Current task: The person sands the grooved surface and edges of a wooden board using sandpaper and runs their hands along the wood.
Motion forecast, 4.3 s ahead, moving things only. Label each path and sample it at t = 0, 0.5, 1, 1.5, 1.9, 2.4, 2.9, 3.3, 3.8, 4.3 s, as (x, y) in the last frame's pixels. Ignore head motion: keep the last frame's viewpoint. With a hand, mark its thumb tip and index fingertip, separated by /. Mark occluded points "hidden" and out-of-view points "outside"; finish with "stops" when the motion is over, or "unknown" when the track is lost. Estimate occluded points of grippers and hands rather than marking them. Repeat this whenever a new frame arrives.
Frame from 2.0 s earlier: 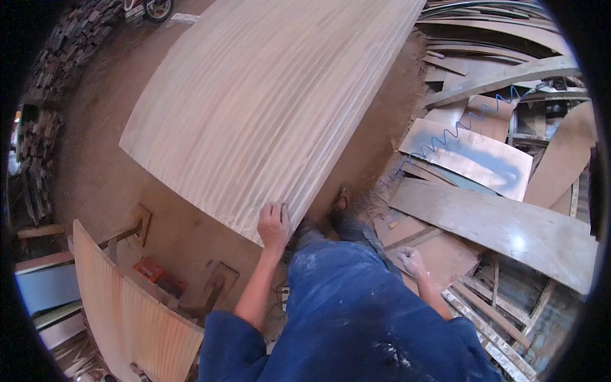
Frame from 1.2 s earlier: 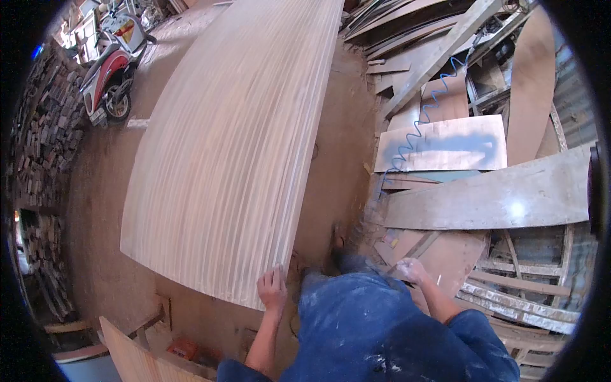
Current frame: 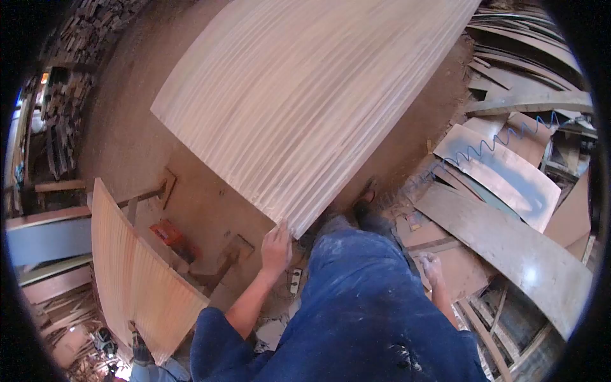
small folded piece of sandpaper: (284, 225) (286, 228) (288, 230) (290, 232) (304, 222) (321, 210) (339, 197) (388, 127) (432, 65) (457, 29)
left hand: (290, 238)/(287, 227) (325, 206)/(322, 199) (359, 157)/(356, 147) (292, 235)/(286, 231) (320, 218)/(315, 216) (317, 223)/(309, 213) (340, 202)/(334, 198) (390, 131)/(383, 124) (434, 71)/(427, 63) (460, 36)/(455, 30)
right hand: (421, 256)/(419, 257) (416, 236)/(416, 234) (419, 248)/(418, 247) (428, 223)/(428, 223) (434, 213)/(434, 212) (440, 196)/(440, 193) (439, 205)/(439, 204) (449, 240)/(450, 238) (475, 212)/(471, 214) (503, 144)/(500, 148)

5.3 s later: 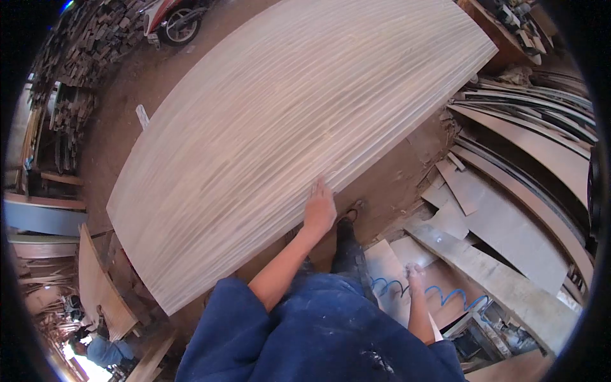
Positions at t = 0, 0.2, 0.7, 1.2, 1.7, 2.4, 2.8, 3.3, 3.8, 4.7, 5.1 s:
small folded piece of sandpaper: (331, 193) (294, 219) (214, 282) (173, 313) (160, 309) (165, 303) (168, 299) (169, 299) (167, 298) (200, 284) (196, 256)
left hand: (331, 195)/(326, 189) (295, 221)/(289, 208) (209, 290)/(206, 284) (174, 313)/(172, 311) (160, 308)/(159, 307) (169, 297)/(169, 294) (170, 303)/(170, 297) (170, 302)/(169, 297) (169, 301)/(167, 298) (197, 293)/(190, 280) (171, 309)/(166, 311)
right hand: (409, 263)/(406, 264) (377, 280)/(375, 279) (326, 321)/(326, 320) (310, 330)/(311, 328) (263, 336)/(267, 335) (248, 333)/(252, 332) (217, 279)/(221, 273) (216, 252)/(224, 247) (216, 251)/(225, 247) (199, 276)/(203, 266) (194, 259)/(193, 254)

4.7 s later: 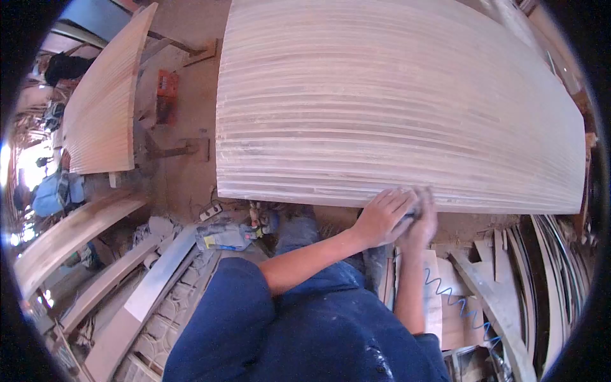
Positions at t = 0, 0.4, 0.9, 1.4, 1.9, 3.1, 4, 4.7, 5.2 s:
small folded piece of sandpaper: (414, 208) (446, 174) (331, 182) (243, 178) (259, 179) (224, 176) (225, 176) (223, 175) (218, 175)
left hand: (403, 217)/(409, 193) (239, 193)/(221, 190) (210, 192)/(223, 191) stops
right hand: (428, 198)/(423, 186) (437, 172)/(433, 165) (333, 183)/(327, 179) (246, 179)/(241, 177) (255, 179)/(251, 177) (225, 177)/(221, 173) stops

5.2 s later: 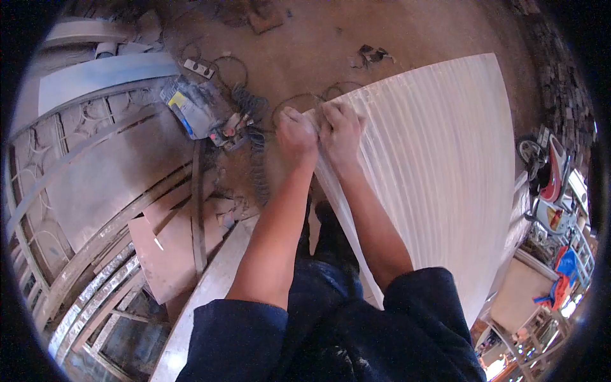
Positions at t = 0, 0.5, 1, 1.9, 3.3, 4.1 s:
small folded piece of sandpaper: (324, 115) (342, 157) (351, 180) (330, 128) (388, 263) (412, 262)
left hand: (292, 108)/(297, 115) (289, 106)/(293, 113) (289, 106)/(294, 115) (290, 105)/(293, 115) (342, 157)/(329, 132) (381, 251)/(372, 228)
right hand: (326, 131)/(327, 119) (338, 160)/(343, 150) (352, 183)/(353, 174) (327, 141)/(332, 124) (389, 265)/(390, 259) (411, 262)/(413, 256)

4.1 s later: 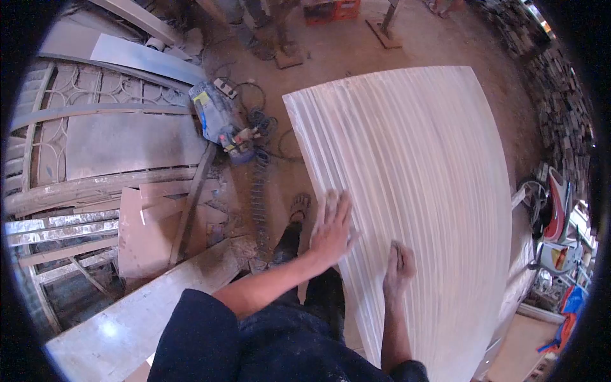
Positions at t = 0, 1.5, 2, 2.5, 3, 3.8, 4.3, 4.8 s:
small folded piece of sandpaper: (395, 250) (325, 136) (323, 126) (313, 96) (314, 99) (323, 125) (345, 183) (348, 200)
left hand: (359, 232)/(349, 200) (296, 119)/(296, 128) stops
right hand: (395, 250)/(396, 243) (328, 137)/(326, 130) (323, 126)/(324, 121) (312, 105)/(314, 97) (312, 103)/(313, 94) (319, 125)/(323, 118) (340, 180)/(338, 171) (346, 206)/(347, 194)

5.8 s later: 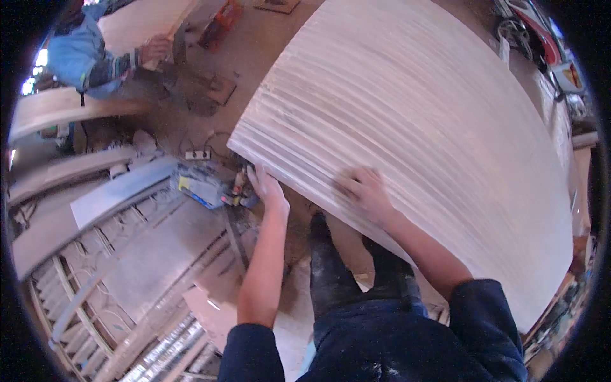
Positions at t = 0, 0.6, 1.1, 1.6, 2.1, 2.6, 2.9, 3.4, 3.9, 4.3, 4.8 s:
small folded piece of sandpaper: (344, 181) (379, 276) (395, 333) (359, 359) (325, 206) (355, 181) (343, 185) (378, 211) (383, 217) (376, 211) (407, 232)
left hand: (254, 163)/(252, 164) (274, 164)/(258, 135) (401, 259)/(403, 227) (340, 218)/(352, 195) (281, 182)/(292, 167) (350, 194)/(351, 190) (343, 192)/(345, 189) (375, 216)/(381, 215) (381, 219)/(391, 220) (376, 213)/(384, 213) (409, 235)/(417, 234)
right hand: (343, 191)/(336, 180) (254, 189)/(248, 177) (394, 328)/(397, 324) (364, 356)/(366, 351) (316, 211)/(328, 201) (293, 299)/(303, 298) (257, 303)/(255, 304) (276, 298)/(279, 294) (296, 322)/(295, 318) (333, 331)/(331, 327) (321, 338)/(318, 334)

